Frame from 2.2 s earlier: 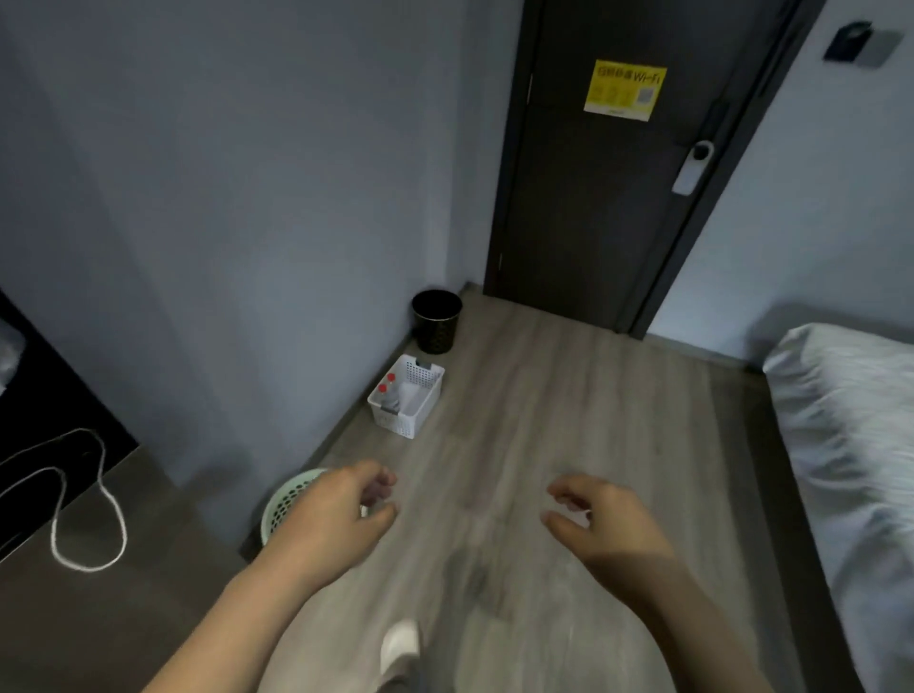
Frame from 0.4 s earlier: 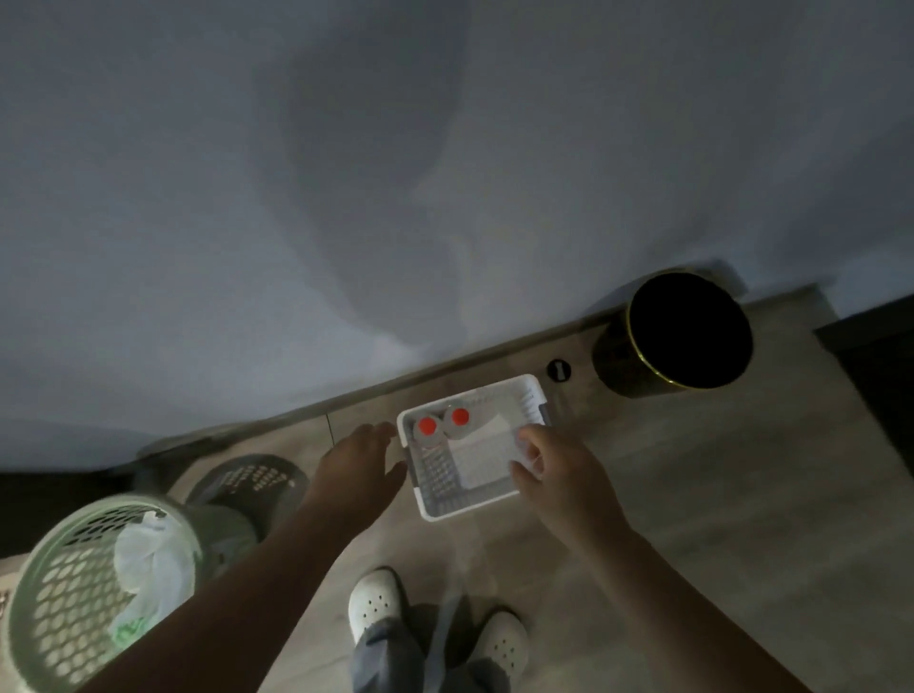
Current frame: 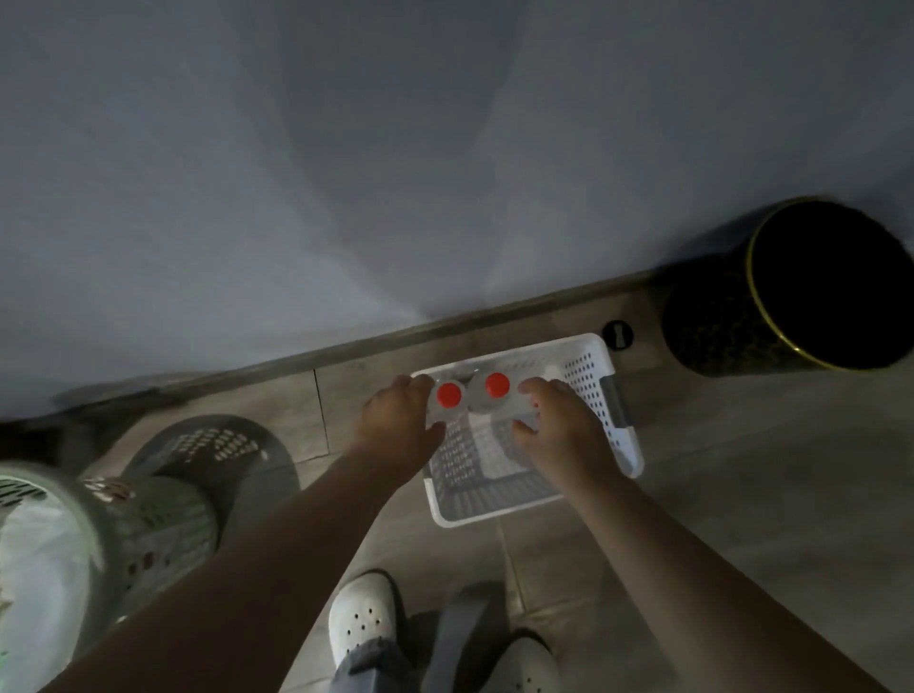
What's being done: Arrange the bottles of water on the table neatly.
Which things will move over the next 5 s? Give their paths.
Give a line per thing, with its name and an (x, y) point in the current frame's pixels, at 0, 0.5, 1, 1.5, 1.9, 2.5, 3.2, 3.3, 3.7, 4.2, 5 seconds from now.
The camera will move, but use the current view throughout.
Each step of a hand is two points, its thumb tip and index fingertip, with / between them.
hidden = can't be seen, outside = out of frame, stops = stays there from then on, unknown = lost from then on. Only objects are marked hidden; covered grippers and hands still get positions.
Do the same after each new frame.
red-capped water bottle with red label: (451, 407) (455, 412) (454, 427) hidden hidden hidden hidden hidden hidden hidden hidden
red-capped water bottle with red label: (493, 399) (488, 398) (552, 431) hidden hidden hidden hidden hidden hidden hidden hidden
left hand: (447, 417)/(435, 383) (459, 404)/(452, 378) (461, 434)/(448, 400) unknown
right hand: (514, 423)/(520, 399) (487, 391)/(493, 375) (559, 452)/(577, 418) unknown

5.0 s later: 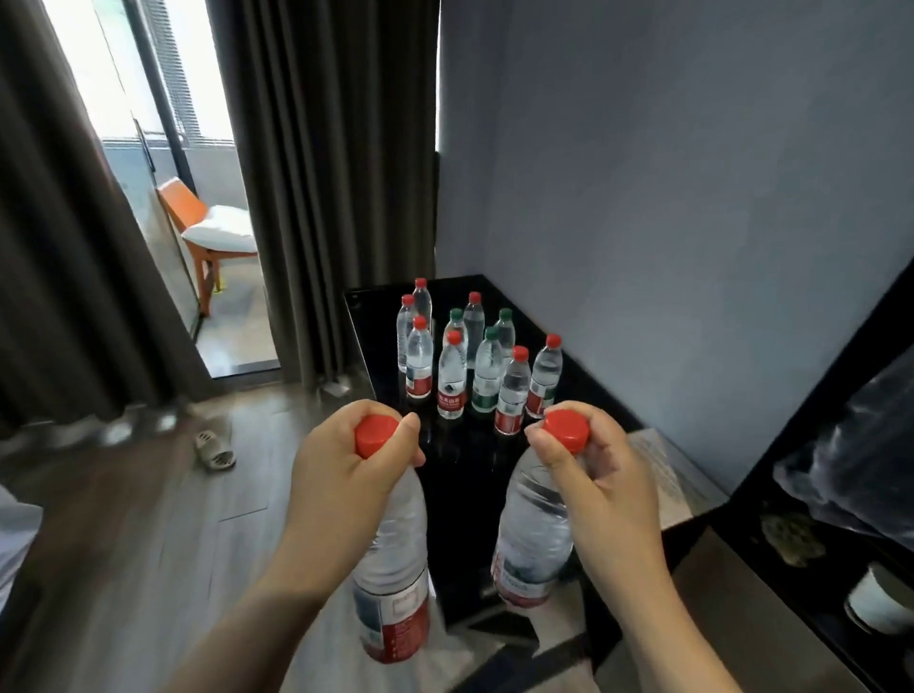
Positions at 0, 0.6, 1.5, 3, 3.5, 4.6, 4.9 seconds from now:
red-capped water bottle with red label: (391, 550) (325, 350) (443, 360) (407, 312) hidden hidden hidden
red-capped water bottle with red label: (538, 517) (387, 361) (468, 371) (418, 310) hidden hidden hidden
red-capped clear bottle without label: (421, 306) (421, 306) (421, 306) (421, 306) (421, 306) (437, 278) (453, 266)
red-capped clear bottle without label: (474, 323) (474, 323) (474, 323) (474, 323) (474, 323) (461, 290) (466, 276)
left hand: (414, 412)/(419, 440) (375, 311)/(371, 322) (464, 361)/(462, 358) (406, 272)/(417, 271) (427, 271)/(437, 267) (442, 260)/(445, 259) (458, 251)/(463, 248)
right hand: (528, 435)/(534, 424) (420, 358)/(430, 351) (478, 381)/(489, 376) (431, 281)/(443, 280) (461, 280)/(474, 275) (461, 266)/(466, 264) (468, 253)/(472, 253)

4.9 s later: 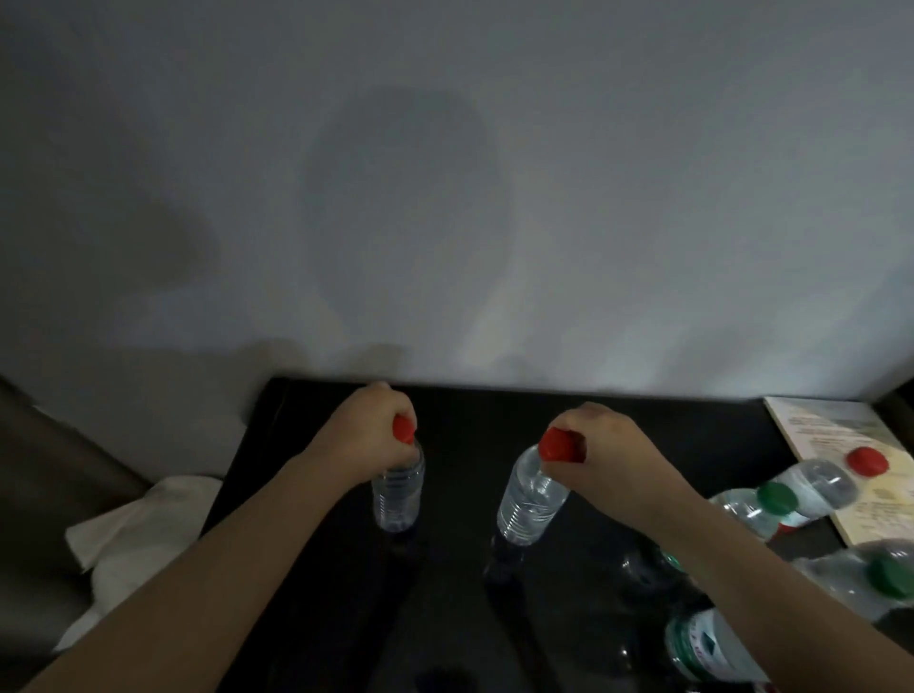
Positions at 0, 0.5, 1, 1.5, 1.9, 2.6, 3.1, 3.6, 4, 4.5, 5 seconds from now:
red-capped clear bottle without label: (398, 479) (354, 377) (352, 372) (357, 375) (357, 375) (354, 374) (344, 371) (297, 361) (304, 365) (304, 364) (289, 352)
red-capped clear bottle without label: (534, 490) (454, 404) (404, 363) (383, 355) (384, 358) (387, 361) (387, 364) (364, 364) (338, 359) (335, 349) (335, 349)
left hand: (416, 450)/(417, 431) (359, 346)/(356, 334) (353, 337)/(346, 325) (353, 334)/(349, 324) (352, 334)/(348, 324) (347, 332)/(345, 319) (325, 320)/(323, 317) (274, 311)/(276, 303) (281, 314)/(287, 302) (283, 317)/(280, 301) (391, 383)/(390, 366)
right hand: (543, 459)/(544, 447) (456, 373)/(455, 358) (401, 329)/(408, 321) (383, 320)/(391, 317) (381, 329)/(391, 319) (450, 364)/(455, 346) (376, 338)/(383, 322) (347, 327)/(356, 319) (315, 318)/(322, 308) (347, 324)/(353, 309) (499, 406)/(495, 381)

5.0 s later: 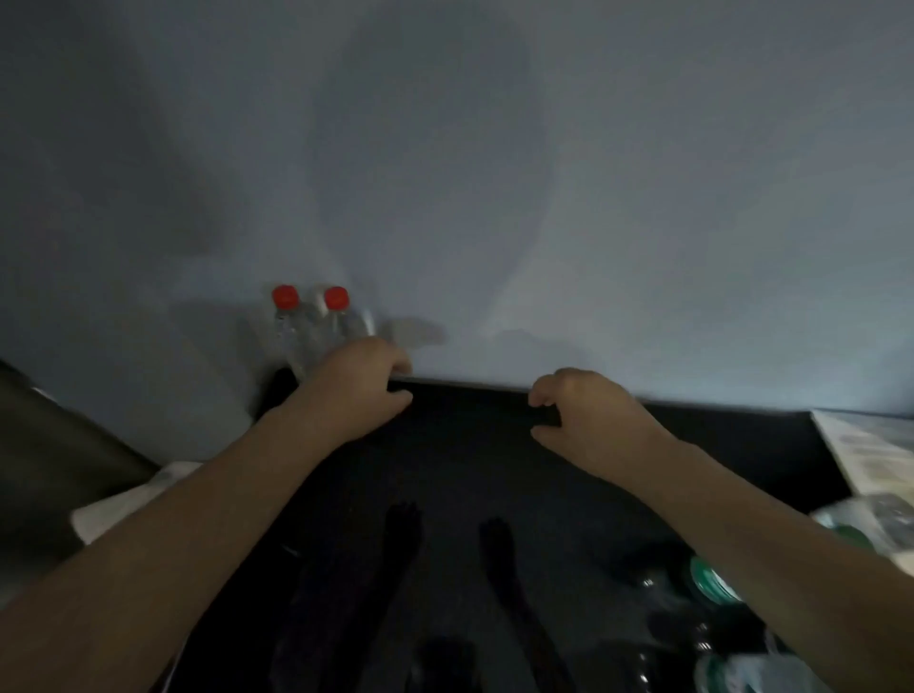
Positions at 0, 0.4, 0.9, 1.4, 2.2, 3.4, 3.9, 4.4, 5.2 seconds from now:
green-capped water bottle with green label: hidden (763, 565) (763, 565) (763, 565) (763, 563) (496, 450) (414, 373) (392, 351) (395, 354)
green-capped water bottle with green label: hidden outside outside outside outside (612, 531) (525, 430) (490, 408) (439, 356)
left hand: (409, 391)/(409, 370) (674, 566)/(671, 516) outside/(876, 642) (774, 588)/(760, 547) (855, 568)/(854, 540) (529, 431)/(520, 411) (426, 342)/(414, 329) (401, 317)/(392, 305) (397, 309)/(388, 303)
right hand: (531, 423)/(526, 392) (852, 619)/(829, 573) outside outside/(892, 688) outside/(907, 675) (660, 515)/(645, 483) (543, 401)/(531, 381) (500, 371)/(490, 355) (440, 319)/(436, 310)

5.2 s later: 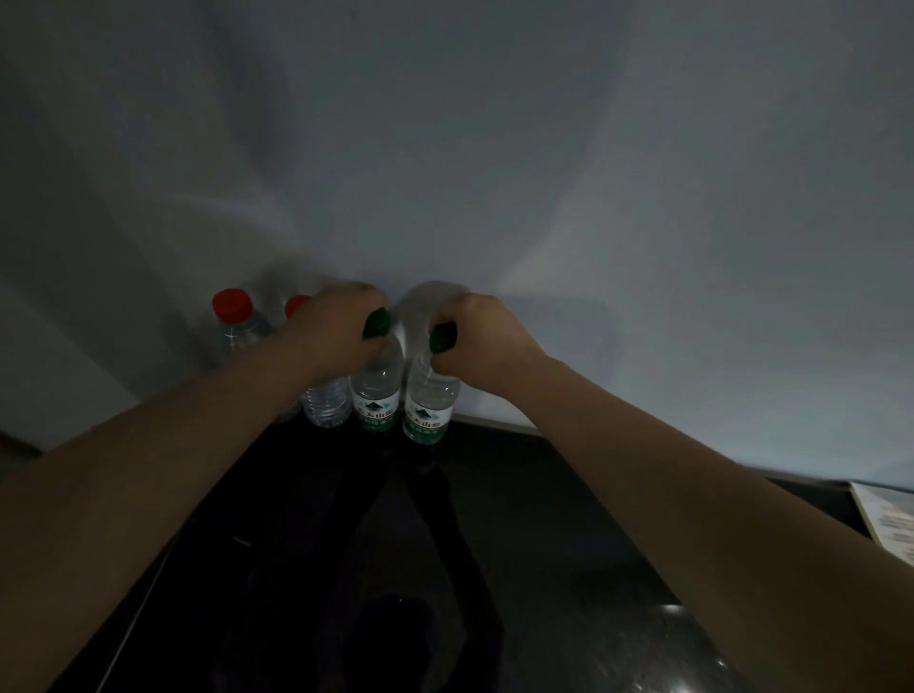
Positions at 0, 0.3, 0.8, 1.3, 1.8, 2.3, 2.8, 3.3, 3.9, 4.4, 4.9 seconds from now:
green-capped water bottle with green label: (376, 376) (378, 377) (376, 375) (376, 371) (354, 350) stops
left hand: (385, 335)/(374, 325) (386, 335)/(380, 324) (386, 340)/(374, 332) (393, 353)/(378, 316) (586, 606)/(581, 526) outside outside outside outside outside outside
right hand: (443, 356)/(438, 341) (439, 353)/(434, 335) (438, 354)/(428, 322) (519, 469)/(515, 426) outside/(747, 679) outside outside outside outside outside outside

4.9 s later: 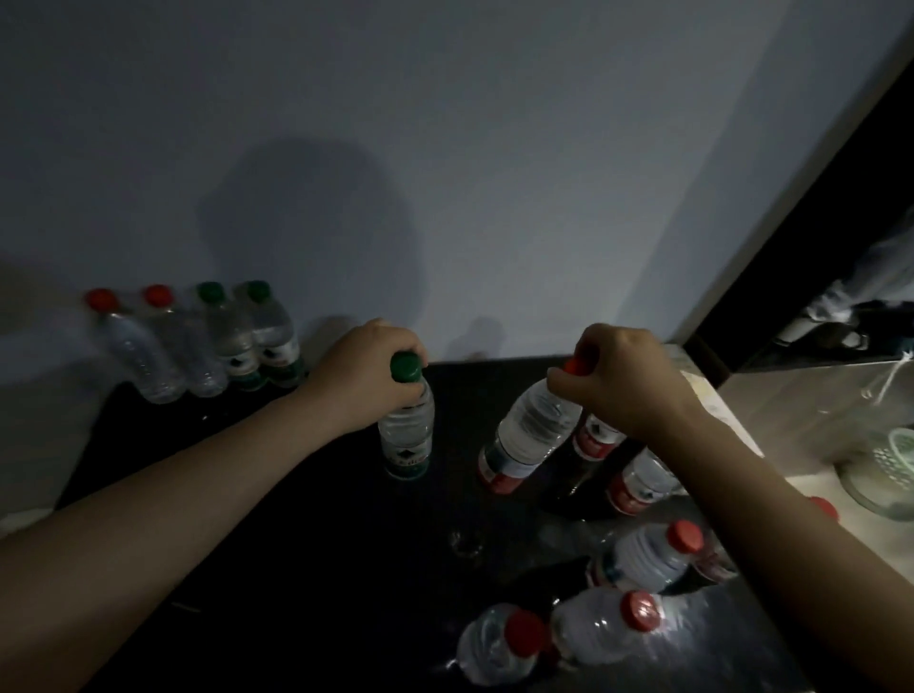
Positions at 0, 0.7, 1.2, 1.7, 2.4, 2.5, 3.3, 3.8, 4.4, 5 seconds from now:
red-capped water bottle with red label: (531, 430) (425, 360) (411, 349) (376, 335) (361, 344) (358, 342) (353, 337) stops
green-capped water bottle with green label: (406, 421) (324, 380) (319, 327) (314, 331) stops
left hand: (420, 388)/(424, 366) (323, 347)/(325, 334) (323, 303)/(323, 294) (315, 307)/(321, 297) (311, 307)/(307, 298) (312, 308)/(307, 299) (313, 306)/(308, 297) (312, 302)/(301, 290) (419, 393)/(421, 367) (633, 493)/(633, 465)
right hand: (549, 372)/(575, 365) (413, 301)/(438, 306) (399, 295)/(421, 297) (366, 287)/(389, 286) (351, 310)/(356, 298) (348, 306)/(359, 298) (343, 298)/(360, 297) (375, 319)/(381, 307) (501, 426)/(506, 415) (733, 515)/(727, 504)

